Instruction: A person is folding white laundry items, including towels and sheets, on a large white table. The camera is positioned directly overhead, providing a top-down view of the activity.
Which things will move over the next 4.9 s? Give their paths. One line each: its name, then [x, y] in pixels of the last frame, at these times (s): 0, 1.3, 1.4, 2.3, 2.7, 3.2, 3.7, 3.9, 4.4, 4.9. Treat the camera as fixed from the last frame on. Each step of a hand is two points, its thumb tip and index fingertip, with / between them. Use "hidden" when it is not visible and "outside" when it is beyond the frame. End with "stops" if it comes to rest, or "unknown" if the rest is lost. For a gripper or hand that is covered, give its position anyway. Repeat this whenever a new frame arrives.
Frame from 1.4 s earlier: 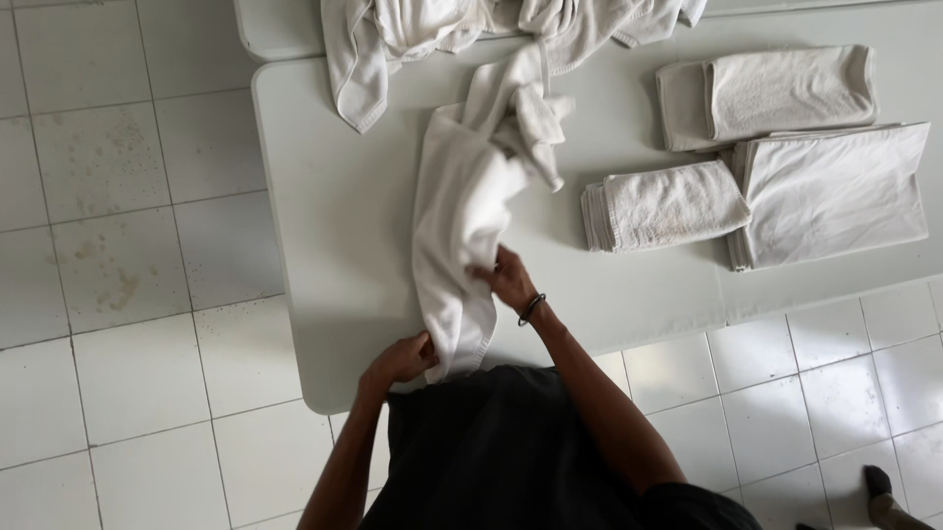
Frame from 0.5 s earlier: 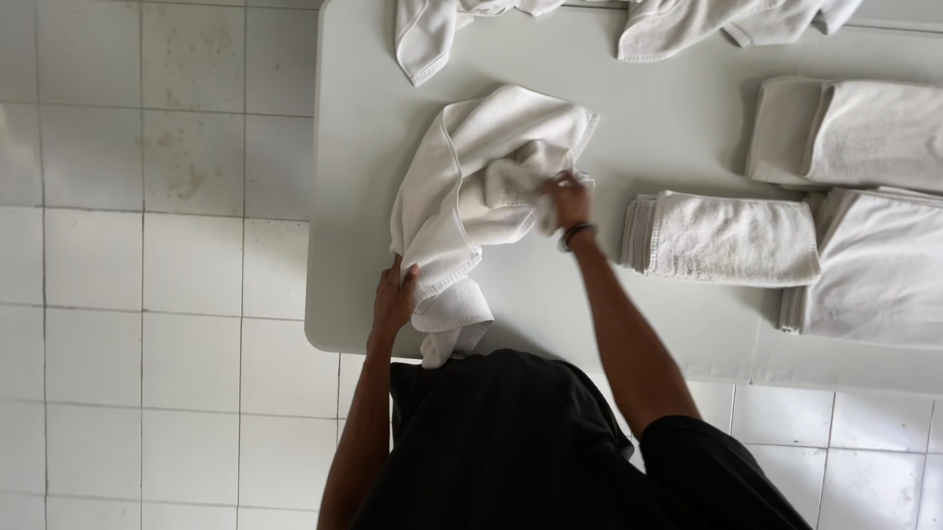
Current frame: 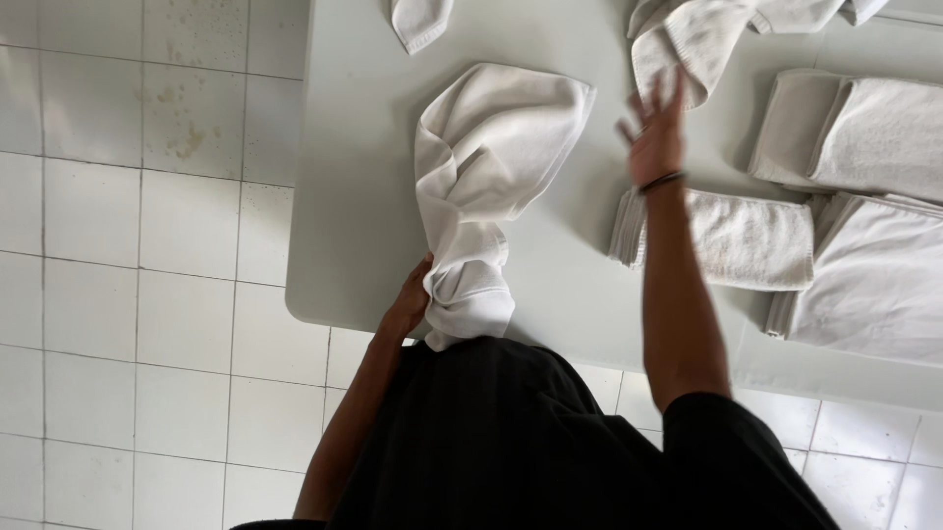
white hand towel: [474, 191] [442, 224] [444, 222] [447, 222] [461, 206] [471, 164] [452, 182] [457, 190] [463, 208] [460, 214]
small white washcloth: [687, 44] [671, 79] stops
left hand: [435, 255]/[440, 257] [349, 272]/[294, 247] [366, 245]/[320, 216] [383, 208]/[349, 191] [465, 77]/[438, 64] [402, 73]/[355, 33] [340, 255]/[325, 270] [327, 254]/[317, 267] [345, 327]/[326, 310] [326, 276]/[325, 256]
right hand: [656, 87]/[682, 55] [591, 214]/[611, 220] [567, 229]/[590, 238] [608, 193]/[605, 201] [631, 155]/[632, 160] [615, 102]/[649, 101] [503, 266]/[514, 274] [557, 269]/[573, 284] [551, 347]/[582, 336] [592, 337]/[595, 329]

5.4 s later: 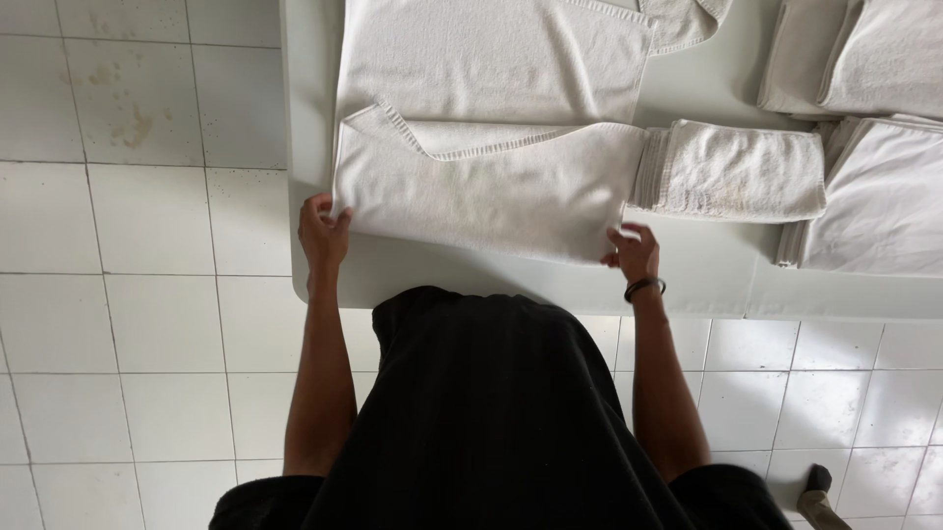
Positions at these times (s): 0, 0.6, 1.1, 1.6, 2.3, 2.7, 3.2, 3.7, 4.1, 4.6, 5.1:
white hand towel: [489, 130] [478, 176] [471, 174] [474, 164] [474, 160] [481, 159] [474, 162] [477, 162] [475, 140] [476, 126] [472, 131]
left hand: [358, 205]/[333, 192] [358, 286]/[345, 285] [369, 198]/[359, 182] [353, 134]/[333, 140] [341, 95]/[330, 101] [336, 88]/[324, 74] [373, 159]/[348, 155] [369, 158]/[344, 150] [334, 76]/[323, 77] [339, 12]/[332, 15] [359, 132]/[328, 156]
right hand: [604, 227]/[623, 219] [607, 281]/[607, 290] [594, 200]/[613, 195] [597, 147]/[620, 133] [610, 90]/[620, 99] [628, 77]/[637, 72] [588, 184]/[601, 170] [589, 179]/[594, 168] [597, 108]/[609, 100] [593, 36]/[609, 39] [599, 127]/[627, 124]

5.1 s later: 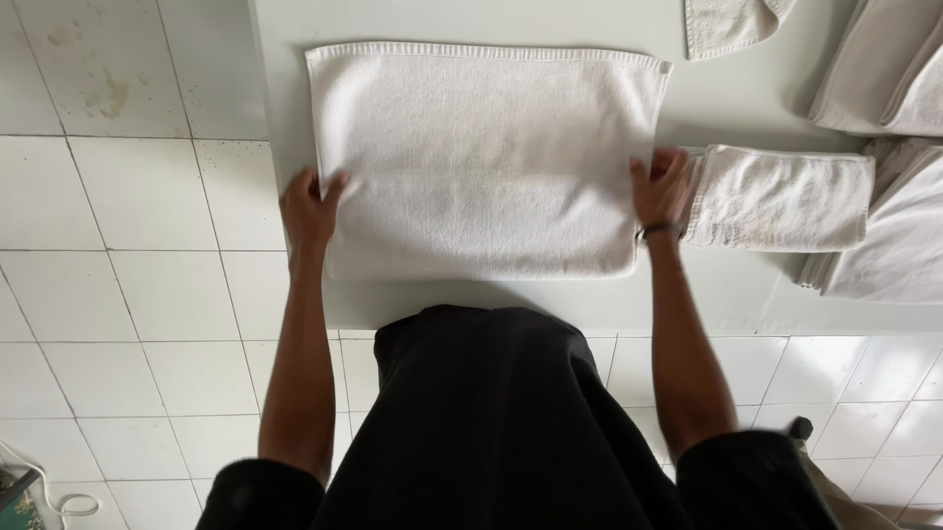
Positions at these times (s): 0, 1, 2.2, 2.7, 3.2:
white hand towel: [483, 162] [483, 189] [486, 192] [477, 198] [471, 207]
left hand: [357, 170]/[325, 194] [382, 283]/[359, 268] [351, 289]/[350, 298] [354, 286]/[340, 290] [341, 294]/[332, 286]
right hand: [626, 153]/[658, 148] [592, 272]/[610, 275] [659, 282]/[647, 285] [614, 281]/[618, 293] [598, 317]/[617, 312]

